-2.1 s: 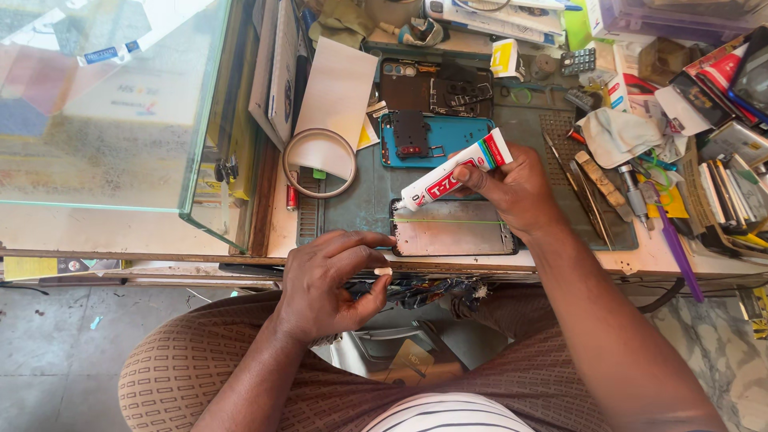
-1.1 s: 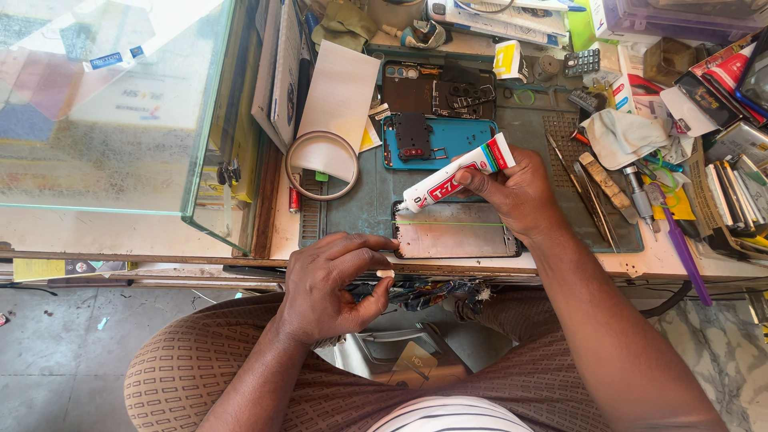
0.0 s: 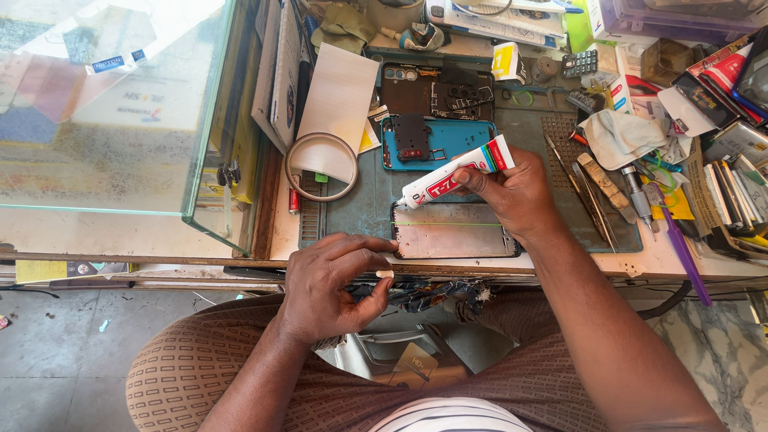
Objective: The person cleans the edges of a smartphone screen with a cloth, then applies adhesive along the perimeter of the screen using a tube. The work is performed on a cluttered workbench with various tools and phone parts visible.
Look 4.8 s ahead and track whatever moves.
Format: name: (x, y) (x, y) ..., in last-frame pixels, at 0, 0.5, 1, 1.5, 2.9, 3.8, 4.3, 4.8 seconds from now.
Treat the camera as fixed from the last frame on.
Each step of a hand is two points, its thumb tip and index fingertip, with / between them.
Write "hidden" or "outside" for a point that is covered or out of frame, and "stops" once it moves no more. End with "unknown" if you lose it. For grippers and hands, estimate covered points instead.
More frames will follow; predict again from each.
white and red T-7000 glue tube: (457, 174) (460, 173) (464, 183) (472, 188) (502, 191) (524, 195) (537, 197) (547, 198)
right hand: (461, 176)/(458, 166) (462, 177)/(462, 168) (464, 186)/(467, 172) (472, 189)/(477, 180) (502, 191)/(508, 185) (525, 193)/(529, 188) (537, 193)/(543, 189) (546, 196)/(552, 191)

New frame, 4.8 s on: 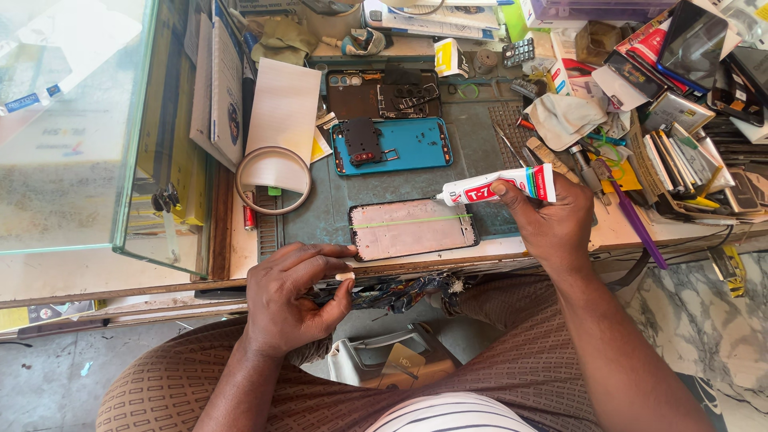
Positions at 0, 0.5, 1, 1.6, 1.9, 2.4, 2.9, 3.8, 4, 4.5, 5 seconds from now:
white and red T-7000 glue tube: (498, 188) (504, 188) (514, 188) (526, 188) (526, 190) (525, 194) (526, 197) (545, 204) (556, 215) (544, 216) (535, 223)
small white glue cap: (344, 276) (345, 275) (344, 275) (344, 274) (345, 275) (387, 286) hidden hidden hidden hidden hidden
left hand: (348, 279)/(346, 272) (349, 279)/(347, 269) (347, 280)/(347, 270) (349, 279)/(347, 270) (351, 279)/(347, 270) (384, 288)/(375, 281) (395, 305)/(395, 290) stops
right hand: (496, 186)/(502, 180) (503, 185)/(507, 181) (514, 184)/(520, 180) (527, 184)/(536, 182) (527, 186)/(537, 182) (525, 188)/(534, 181) (527, 193)/(537, 186) (544, 201)/(556, 197) (557, 212)/(567, 208) (545, 213)/(555, 210) (536, 219)/(547, 213)

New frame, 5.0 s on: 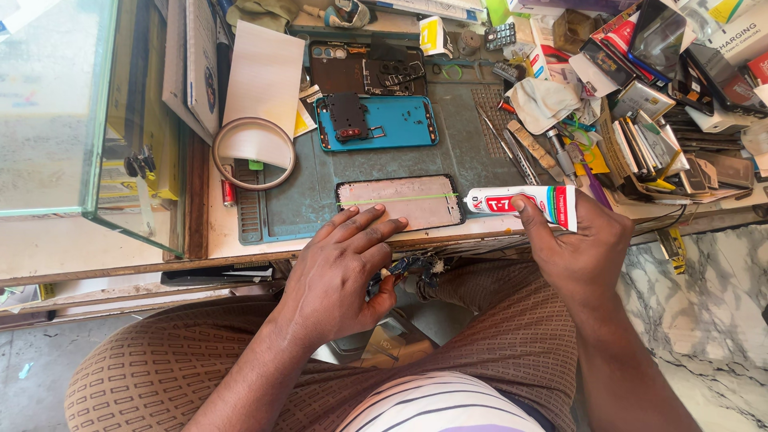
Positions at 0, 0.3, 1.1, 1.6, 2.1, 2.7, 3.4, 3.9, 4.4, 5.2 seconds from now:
white and red T-7000 glue tube: (521, 204) (518, 208) (525, 212) (525, 193) (416, 220) (412, 220) (411, 221) (410, 223) (409, 231) (412, 233)
small white glue cap: hidden hidden hidden (342, 279) (300, 272) (295, 276) (298, 271) stops
left hand: (382, 281)/(380, 269) (382, 282)/(380, 267) (379, 278)/(387, 253) (344, 283)/(339, 274) (306, 276)/(308, 280) (346, 259)/(310, 266) (344, 252)/(305, 268) (345, 251)/(316, 252) (343, 250)/(311, 260) (342, 249)/(315, 252)
right hand: (522, 200)/(532, 194) (520, 203)/(530, 197) (525, 209)/(533, 197) (528, 191)/(533, 180) (419, 217)/(419, 203) (414, 220)/(416, 207) (411, 221)/(413, 208) (410, 223)/(411, 211) (410, 231)/(411, 217) (412, 232)/(413, 220)

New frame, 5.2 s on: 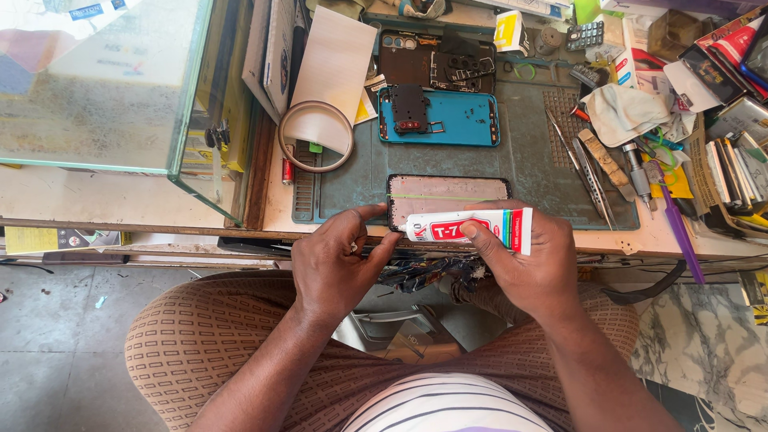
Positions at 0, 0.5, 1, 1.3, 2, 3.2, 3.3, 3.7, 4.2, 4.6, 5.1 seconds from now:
white and red T-7000 glue tube: (468, 229) (477, 214) (460, 181) (457, 181) (454, 182) (464, 183) (466, 183) (473, 184) (483, 184) (486, 184) (491, 186)
left hand: (395, 236)/(369, 235) (395, 238)/(357, 251) (397, 238)/(357, 249) (397, 237)/(354, 252) (395, 237)/(354, 252) (393, 237)/(357, 248) (393, 237)/(359, 246) (393, 235)/(363, 241) (392, 237)/(373, 223) (391, 236)/(371, 228) (392, 236)/(361, 243)
right hand: (469, 228)/(471, 217) (478, 215)/(479, 204) (463, 176)/(456, 172) (457, 174)/(451, 175) (454, 177)/(450, 178) (461, 179)/(458, 176) (464, 179)/(460, 177) (471, 180)/(468, 177) (481, 180)/(476, 177) (484, 181)/(481, 178) (490, 182)/(486, 177)

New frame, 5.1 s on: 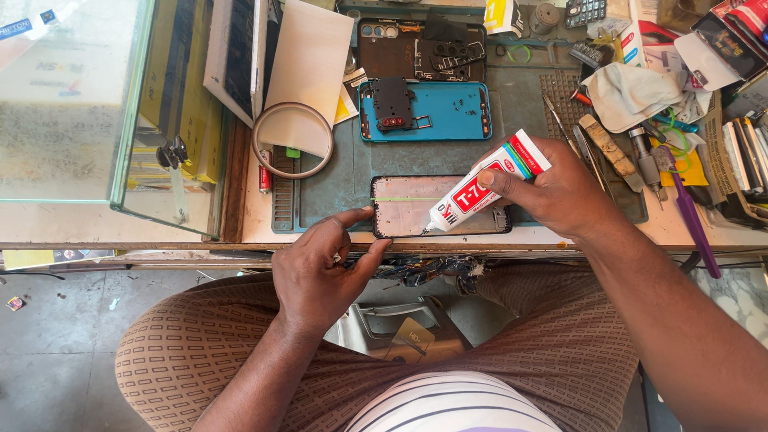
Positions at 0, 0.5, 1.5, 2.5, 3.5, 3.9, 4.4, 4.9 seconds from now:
white and red T-7000 glue tube: (488, 182) (494, 183) (505, 182) (524, 180) (541, 182) (553, 180) (563, 179) (573, 179)
left hand: (382, 242)/(349, 252) (382, 242)/(342, 258) (382, 242)/(348, 251) (381, 239)/(342, 254) (378, 239)/(337, 255) stops
right hand: (486, 179)/(483, 173) (491, 179)/(489, 173) (502, 180)/(500, 173) (520, 179)/(518, 171) (537, 179)/(538, 170) (548, 178)/(550, 170) (557, 178)/(561, 169) (569, 178)/(571, 169)

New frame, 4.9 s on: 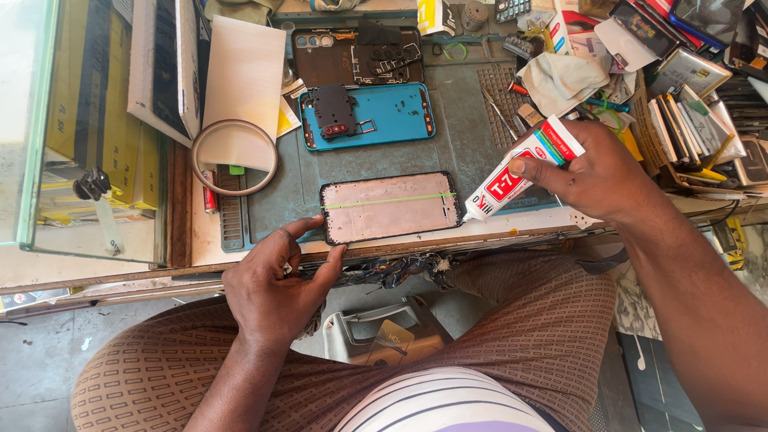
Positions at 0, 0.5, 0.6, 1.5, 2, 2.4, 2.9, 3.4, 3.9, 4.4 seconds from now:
white and red T-7000 glue tube: (523, 169) (536, 163) (555, 143) (399, 185) (398, 185) (399, 186) (408, 184) (417, 181) (426, 179) (434, 177)
left hand: (336, 248)/(292, 272) (337, 248)/(293, 273) (337, 249)/(296, 270) (336, 253)/(309, 247) (334, 252)/(293, 271) (335, 252)/(298, 268) (335, 251)/(304, 260) (335, 250)/(303, 261) (336, 250)/(307, 253) (335, 250)/(306, 254)
right hand: (519, 168)/(521, 159) (536, 156)/(538, 145) (555, 140)/(554, 127) (398, 177)/(392, 170) (393, 178)/(389, 176) (396, 181)/(391, 178) (404, 182)/(402, 176) (414, 178)/(410, 171) (423, 175)/(418, 168) (428, 174)/(425, 166)

